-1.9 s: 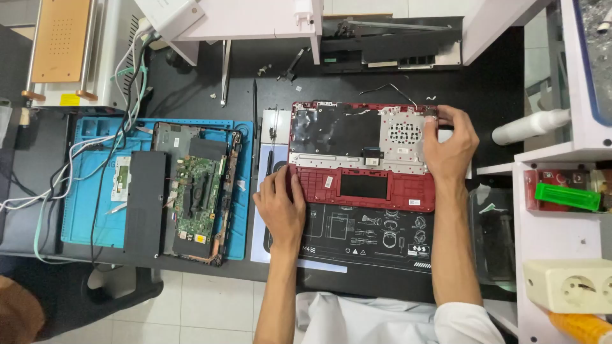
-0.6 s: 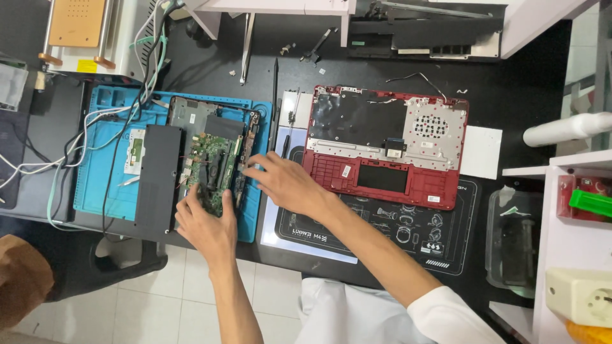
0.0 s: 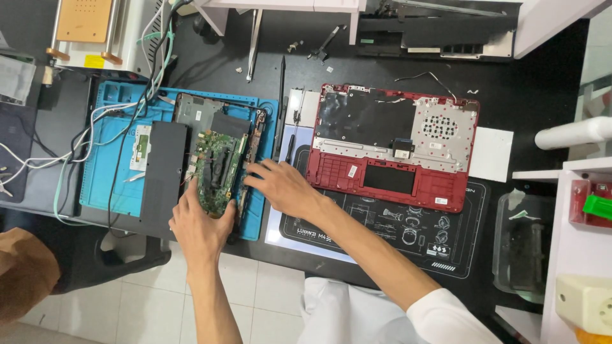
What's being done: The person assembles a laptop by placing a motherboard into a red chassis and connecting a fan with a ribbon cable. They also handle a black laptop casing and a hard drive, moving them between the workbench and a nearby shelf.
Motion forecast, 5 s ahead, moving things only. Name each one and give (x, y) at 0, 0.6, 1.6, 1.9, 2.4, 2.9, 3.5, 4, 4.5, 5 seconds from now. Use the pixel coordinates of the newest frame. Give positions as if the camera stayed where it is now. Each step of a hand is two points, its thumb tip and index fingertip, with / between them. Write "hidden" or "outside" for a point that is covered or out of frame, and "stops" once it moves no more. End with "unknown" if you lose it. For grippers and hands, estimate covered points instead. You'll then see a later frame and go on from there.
green motherboard: (214, 174) (201, 167) (212, 170) stops
small black cover panel: (229, 128) (209, 146) (228, 121) stops
black laptop speaker: (208, 170) (208, 170) (208, 170) (204, 166) (203, 162) (207, 174) (287, 174) (395, 172) (347, 167) (317, 165)
black laptop speaker: (223, 165) (223, 165) (223, 165) (212, 158) (210, 152) (203, 167) (301, 164) (435, 154) (507, 146) (490, 166)
left hand: (232, 203)/(193, 177) (214, 196)/(179, 173) (230, 191)/(200, 176) (217, 178)/(202, 178) (214, 166)/(201, 174) (219, 179)/(217, 180) (293, 186)/(285, 174) (358, 181)/(354, 174) (317, 175)/(312, 171) (300, 179)/(293, 172)
right hand: (267, 190)/(247, 181) (262, 189)/(249, 181) (261, 193)/(247, 181) (260, 193)/(247, 181) (260, 194)/(245, 181) (240, 179)/(236, 169) (292, 171)/(282, 162) (401, 160)/(389, 150) (476, 144)/(467, 132) (468, 173)/(467, 163)

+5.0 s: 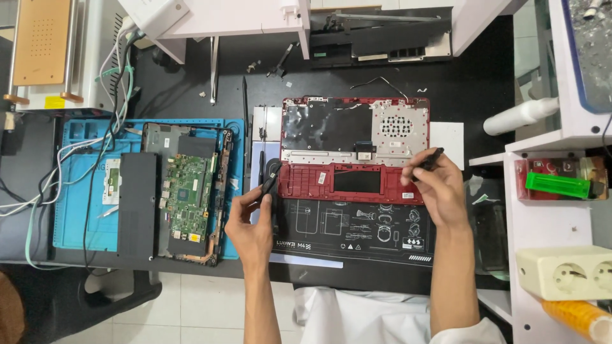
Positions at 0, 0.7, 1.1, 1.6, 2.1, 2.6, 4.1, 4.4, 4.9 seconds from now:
black laptop speaker: (268, 184) (278, 176) (274, 177) (279, 175) (281, 175) (282, 174) (283, 177) stops
black laptop speaker: (427, 163) (427, 170) (422, 168) (421, 168) (421, 169) (419, 170) (419, 168) (415, 170) (414, 176)
left hand: (267, 197)/(260, 191) (281, 188)/(271, 191) (280, 188)/(271, 193) (283, 182)/(277, 185) (286, 180)/(278, 180) (286, 180)/(279, 181) (278, 189)/(275, 179) (208, 200)/(183, 191) (209, 208)/(158, 189)
right hand: (419, 171)/(416, 162) (416, 177)/(416, 171) (414, 173)/(410, 169) (415, 170)/(403, 170) (413, 170)/(402, 171) (413, 171)/(401, 172) (413, 175)/(421, 155) stops

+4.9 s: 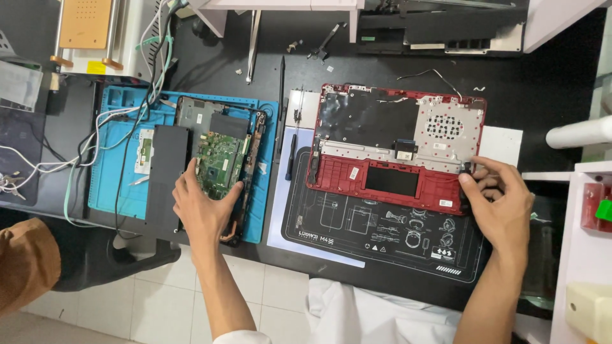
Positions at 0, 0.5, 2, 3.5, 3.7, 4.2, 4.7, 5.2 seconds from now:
green motherboard: (218, 172) (270, 173) (373, 189) stops
large black cover panel: (167, 178) (167, 178) (167, 170) (169, 161) (190, 167) (216, 172) (212, 179) (212, 179)
small black cover panel: (229, 127) (229, 127) (229, 127) hidden (208, 153) (226, 123) stops
left hand: (240, 187)/(193, 161) (279, 198)/(228, 162) (181, 177)/(145, 156) (175, 180)/(148, 152) (199, 185)/(159, 156) (235, 192)/(201, 164) (256, 190)/(243, 182) (256, 196)/(244, 187)
right hand: (463, 179)/(475, 159) (464, 174)/(475, 158) (416, 191)/(413, 174) stops

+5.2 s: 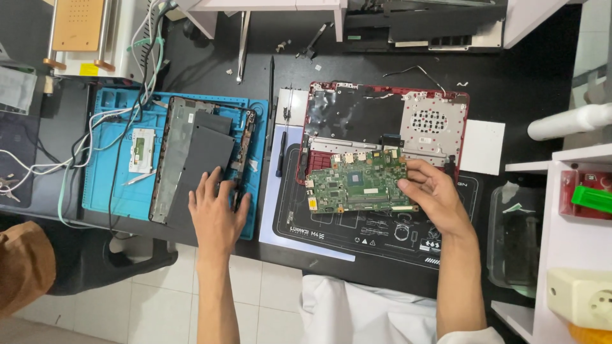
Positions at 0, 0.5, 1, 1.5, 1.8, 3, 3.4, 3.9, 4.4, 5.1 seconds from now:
green motherboard: (360, 183) (361, 181) (361, 183) (383, 226) (380, 218) (364, 126) (367, 114) stops
black laptop bottom casing: (203, 167) (201, 166) (175, 146) (198, 162) (203, 161) (240, 122) stops
large black cover panel: (201, 179) (198, 178) (197, 177) (196, 175) (201, 174) (243, 132) stops
small black cover panel: (212, 123) (210, 121) (208, 119) (206, 116) (211, 115) (229, 104) stops
flat black laptop battery: (435, 24) (435, 24) (435, 24) (435, 24) (435, 24) (454, 11) (444, 16) stops
left hand: (246, 193)/(233, 185) (237, 190)/(228, 187) (175, 180)/(162, 173) (233, 185)/(223, 182) (241, 185)/(231, 184) (316, 128)/(316, 116) (319, 112)/(319, 101) (319, 113)/(319, 103) stops
right hand: (400, 184)/(396, 168) (400, 184)/(395, 168) (401, 189)/(398, 172) (434, 230)/(441, 234) (432, 221)/(431, 222) (447, 35)/outside (445, 35)/outside (457, 32)/outside (455, 35)/outside (453, 29)/outside

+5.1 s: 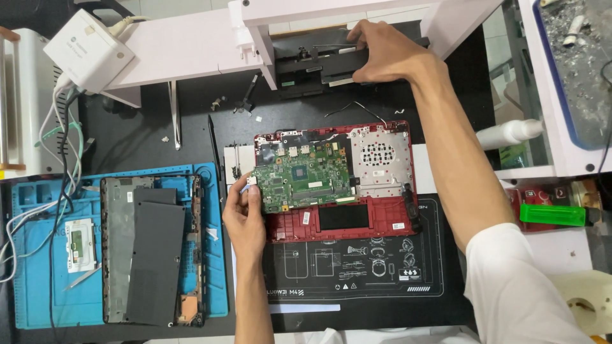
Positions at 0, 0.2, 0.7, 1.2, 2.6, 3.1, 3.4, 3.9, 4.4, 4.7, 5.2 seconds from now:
green motherboard: (303, 175) (304, 177) (301, 178) (300, 176) (298, 178) (299, 174) (311, 165) (326, 172) (320, 171) (310, 172) (295, 172)
flat black laptop battery: (348, 63) (346, 64) (342, 72) (337, 69) (333, 62) (342, 65) (338, 54) stops
left hand: (255, 189)/(253, 176) (254, 189)/(252, 176) (253, 191)/(251, 179) (252, 192)/(249, 180) (253, 193)/(251, 180) (254, 187)/(252, 174) (265, 178)/(257, 166) (279, 182)/(267, 172) (288, 183)/(284, 176) (272, 190)/(260, 173) (262, 197)/(250, 179)
right hand: (362, 78)/(356, 36) (363, 77)/(356, 36) (361, 86)/(345, 46) (358, 101)/(346, 53) (350, 91)/(348, 59) (360, 95)/(340, 37) (365, 91)/(370, 45) (370, 162)/(372, 128) (399, 191)/(403, 154) (385, 198)/(386, 171) (356, 200)/(351, 174)

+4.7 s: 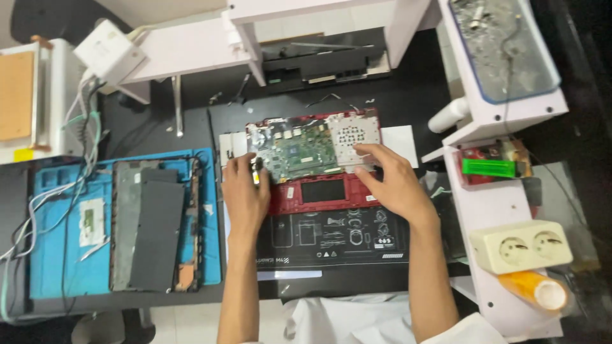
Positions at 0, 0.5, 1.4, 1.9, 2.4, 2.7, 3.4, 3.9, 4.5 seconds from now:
black laptop bottom casing: (156, 226) (156, 226) (156, 226) (156, 226) (156, 226) (138, 228) (102, 206) (120, 222) (153, 219)
large black cover panel: (156, 236) (156, 236) (145, 221) (123, 228) (150, 222) (141, 232) (122, 229) (108, 227) (134, 230)
small black cover panel: (159, 176) (159, 176) (145, 180) (142, 181) (139, 182) (130, 181) stops
left hand: (263, 170)/(252, 154) (255, 178)/(245, 162) (169, 243)/(119, 221) (124, 245)/(97, 227) (173, 242)/(127, 227) (192, 240)/(170, 237) (111, 246)/(101, 238) (150, 242)/(136, 234) (200, 233)/(184, 226)
right hand: (356, 170)/(357, 148) (335, 178)/(331, 156) (343, 173)/(338, 154) (341, 173)/(336, 156) (343, 173)/(337, 156) (342, 172)/(336, 157) (340, 171)/(336, 158) (362, 161)/(351, 156) (394, 154)/(386, 148)

